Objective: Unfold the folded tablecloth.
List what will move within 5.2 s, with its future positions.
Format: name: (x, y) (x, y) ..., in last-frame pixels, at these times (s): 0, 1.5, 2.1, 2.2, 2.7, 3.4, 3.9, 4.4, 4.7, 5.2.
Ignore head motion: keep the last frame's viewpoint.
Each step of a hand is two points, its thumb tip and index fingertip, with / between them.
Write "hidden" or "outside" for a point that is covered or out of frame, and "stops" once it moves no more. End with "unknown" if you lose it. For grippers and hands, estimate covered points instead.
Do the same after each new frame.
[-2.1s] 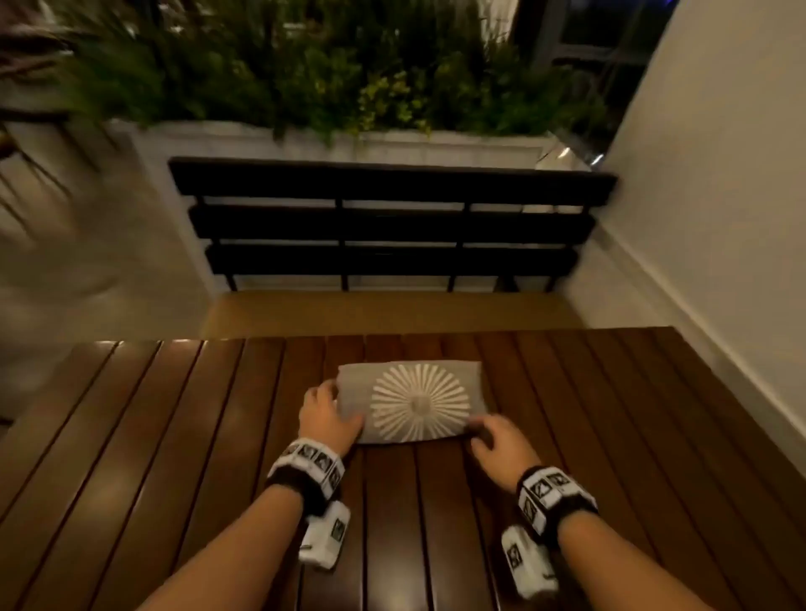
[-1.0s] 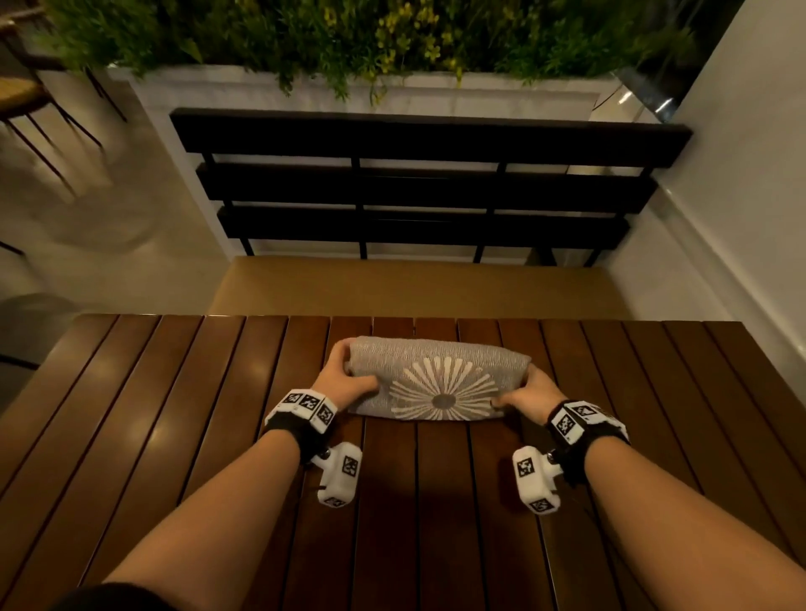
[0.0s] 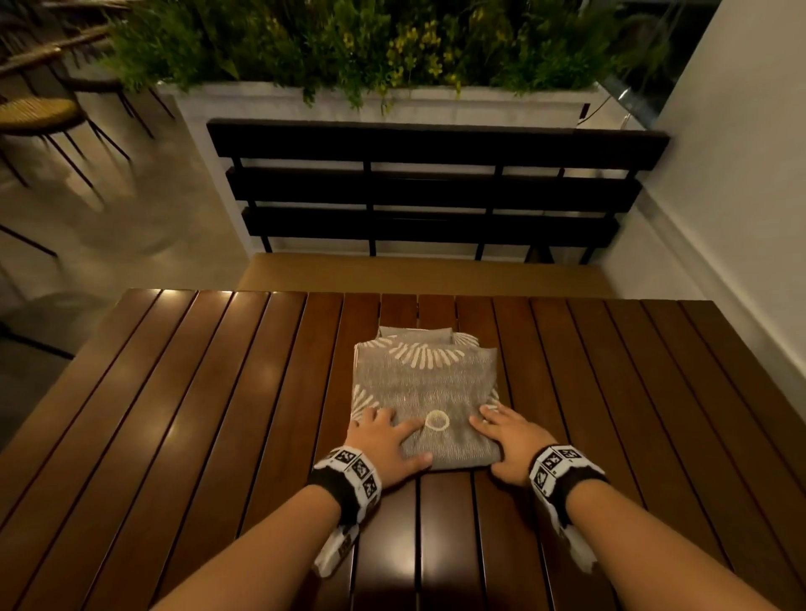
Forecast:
gray sunburst-patterned tablecloth: (426, 399) (436, 372) (431, 395) (427, 411) (435, 461) (442, 418) (442, 418) (442, 418) (444, 426) (437, 432)
left hand: (430, 455)/(419, 417) (408, 359)/(383, 354) (398, 439)/(407, 437) (401, 465)/(402, 472) (410, 487)/(427, 433) (445, 506)/(464, 435) (472, 511)/(478, 463) (463, 563)/(486, 511) (462, 517)/(508, 476) (346, 476)/(359, 455)
right hand: (487, 465)/(469, 411) (464, 360)/(471, 355) (485, 455)/(467, 420) (481, 485)/(459, 453) (484, 440)/(465, 448) (453, 434)/(440, 375) (442, 448)/(441, 389) (455, 376)/(469, 354) (426, 360)/(459, 343) (417, 324)/(417, 310)

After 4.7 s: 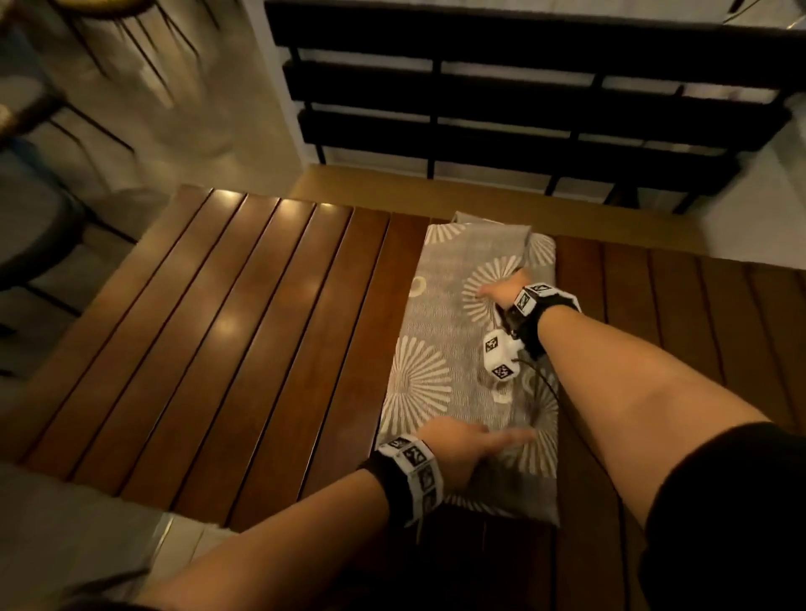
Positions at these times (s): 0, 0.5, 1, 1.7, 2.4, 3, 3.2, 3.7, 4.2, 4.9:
gray sunburst-patterned tablecloth: (476, 365) (468, 370) (393, 354) (383, 353) (397, 348) (399, 350) (399, 353) (399, 350) (400, 348) (498, 375)
left hand: (479, 455)/(536, 428) (369, 395)/(384, 377) (257, 405)/(254, 398) (285, 339)/(289, 331) (290, 343)/(292, 318) (295, 339)/(274, 300) (303, 326)/(297, 290) (458, 450)/(437, 422) (494, 444)/(500, 407) (723, 537)/(688, 478)
right hand: (469, 295)/(510, 282) (466, 255)/(469, 239) (324, 238)/(331, 230) (315, 262)/(318, 264) (313, 331)/(310, 293) (311, 321)/(303, 311) (353, 303)/(342, 302) (457, 300)/(423, 284) (507, 305)/(499, 307) (709, 373)/(667, 349)

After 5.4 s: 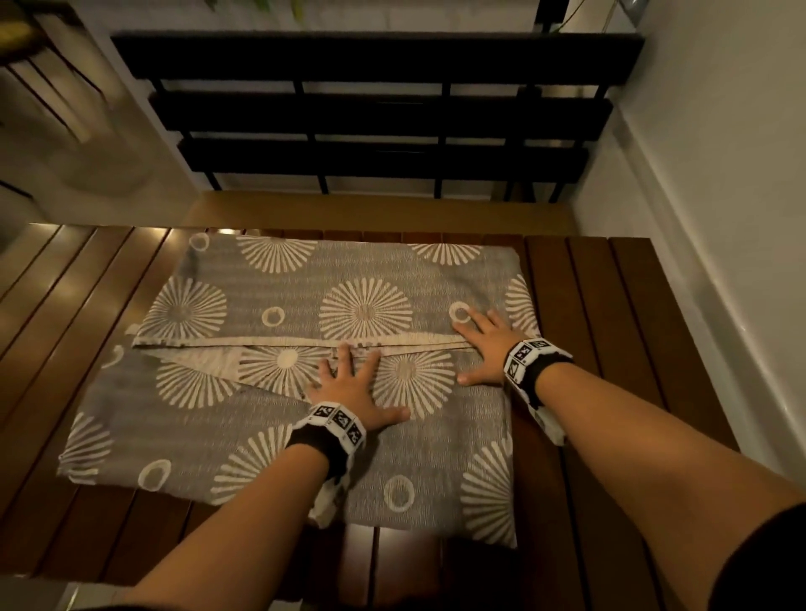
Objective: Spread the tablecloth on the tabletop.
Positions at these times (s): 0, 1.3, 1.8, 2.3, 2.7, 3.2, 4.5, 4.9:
gray sunburst-patterned tablecloth: (321, 372) (319, 399) (331, 400) (319, 393) (317, 389) (322, 384) (330, 362) (322, 378)
left hand: (410, 412)/(377, 349) (209, 349)/(155, 345) (235, 358)/(206, 360) (236, 344)/(217, 357) (236, 360)/(225, 364) (263, 362)/(247, 363) (292, 375)/(305, 319) (286, 390)/(296, 345)
right hand: (457, 383)/(456, 323) (468, 351)/(519, 336) (467, 357)/(536, 338) (477, 345)/(491, 333) (500, 311)/(515, 302) (447, 345)/(480, 339) (354, 361)/(364, 309) (353, 374)/(371, 335)

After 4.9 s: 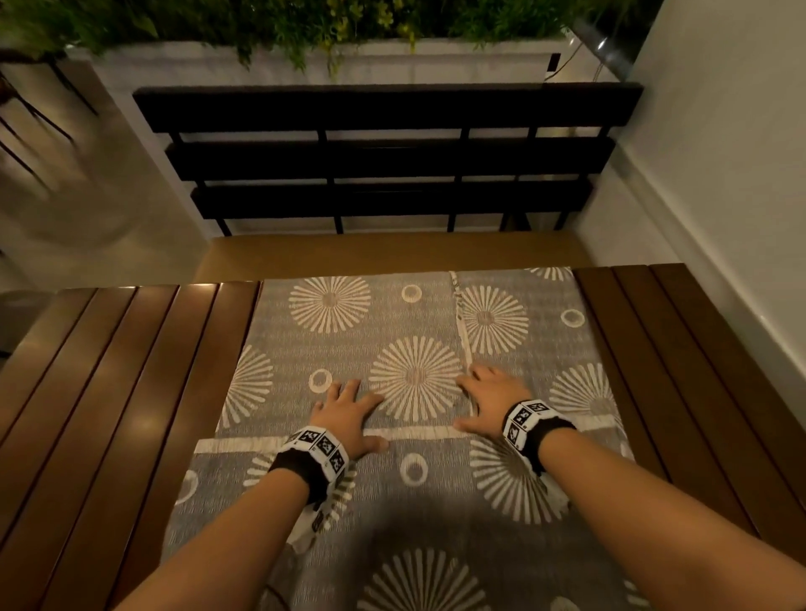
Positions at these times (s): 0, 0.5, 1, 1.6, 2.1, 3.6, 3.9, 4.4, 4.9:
gray sunburst-patterned tablecloth: (416, 428) (410, 446) (420, 516) (416, 511) (420, 498) (397, 474) (397, 474) (423, 459) (431, 461)
left hand: (386, 446)/(382, 396) (392, 489)/(370, 471) outside outside outside (240, 581)/(226, 595) (412, 552)/(404, 515) (524, 547)/(473, 500) (496, 528)/(480, 507)
right hand: (454, 422)/(456, 379) (471, 492)/(492, 477) outside outside outside/(465, 605) (320, 498)/(309, 467) (459, 450)/(446, 420) (483, 390)/(463, 380) (476, 380)/(466, 376)

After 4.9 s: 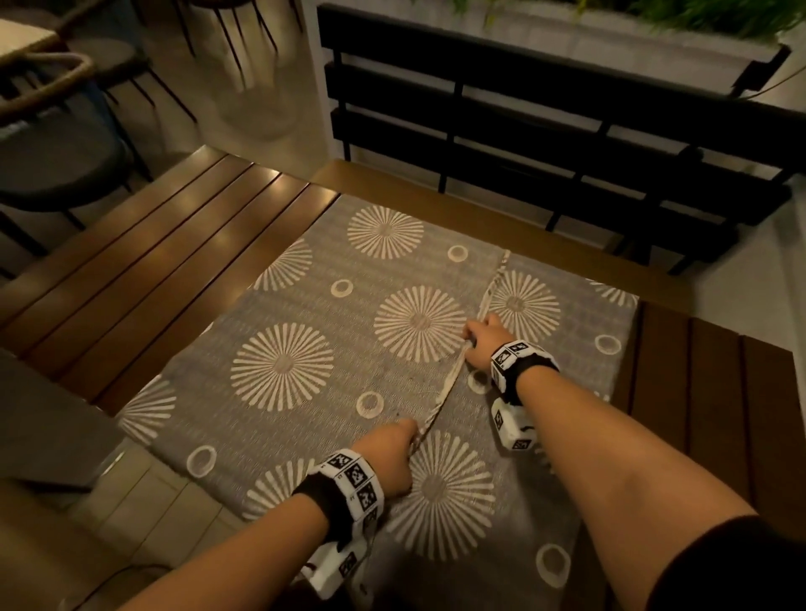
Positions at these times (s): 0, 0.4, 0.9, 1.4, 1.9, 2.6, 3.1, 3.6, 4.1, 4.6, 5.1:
gray sunburst-patterned tablecloth: (390, 384) (398, 382) (398, 375) (402, 370) (397, 365) (291, 331) (233, 302) (273, 317) (273, 317) (316, 330) (337, 350)
left hand: (415, 466)/(412, 445) (414, 502)/(431, 473) (354, 478)/(380, 440) (296, 407)/(297, 365) (275, 434)/(282, 386) (64, 346)/(84, 317) (23, 323)/(2, 293) (39, 315)/(9, 295) (171, 332)/(191, 337) (323, 403)/(320, 378) (334, 466)/(337, 459)
right hand: (475, 350)/(468, 342) (467, 345)/(464, 335) (475, 331)/(466, 322) (429, 290)/(433, 273) (399, 279)/(413, 253) (267, 206)/(270, 193) (160, 194)/(153, 167) (164, 224)/(168, 201) (265, 243)/(274, 238) (383, 291)/(396, 280) (469, 291)/(468, 289)

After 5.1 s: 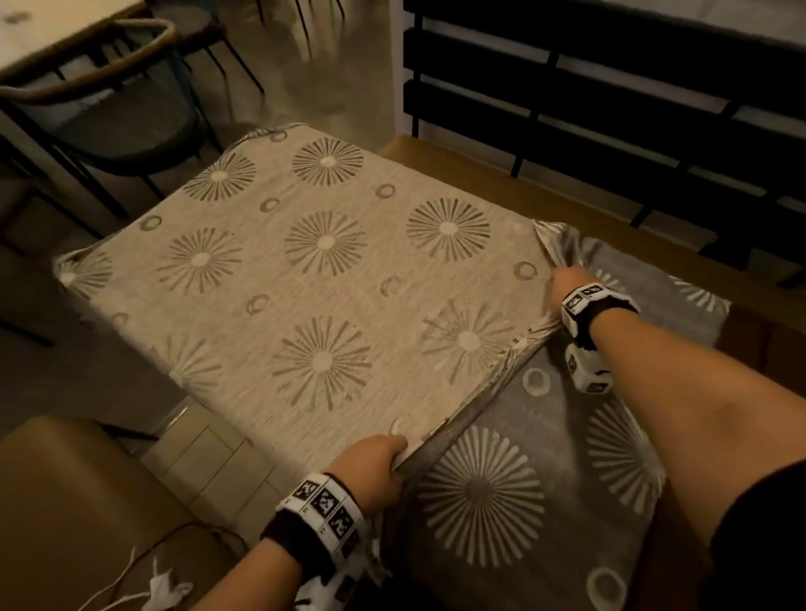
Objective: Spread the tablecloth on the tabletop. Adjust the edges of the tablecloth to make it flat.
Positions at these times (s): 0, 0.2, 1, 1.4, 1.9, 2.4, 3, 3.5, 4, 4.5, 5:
gray sunburst-patterned tablecloth: (403, 340) (395, 328) (480, 390) (625, 482) (621, 444) (621, 444) (621, 444) (717, 423) (745, 424) (797, 441) (772, 452)
left hand: (408, 471)/(408, 461) (446, 477)/(493, 448) outside outside outside/(800, 540) (721, 441)/(701, 363) (744, 430)/(715, 349) outside outside outside outside
right hand: (558, 292)/(554, 289) (588, 304)/(581, 288) outside outside outside outside outside outside outside outside outside

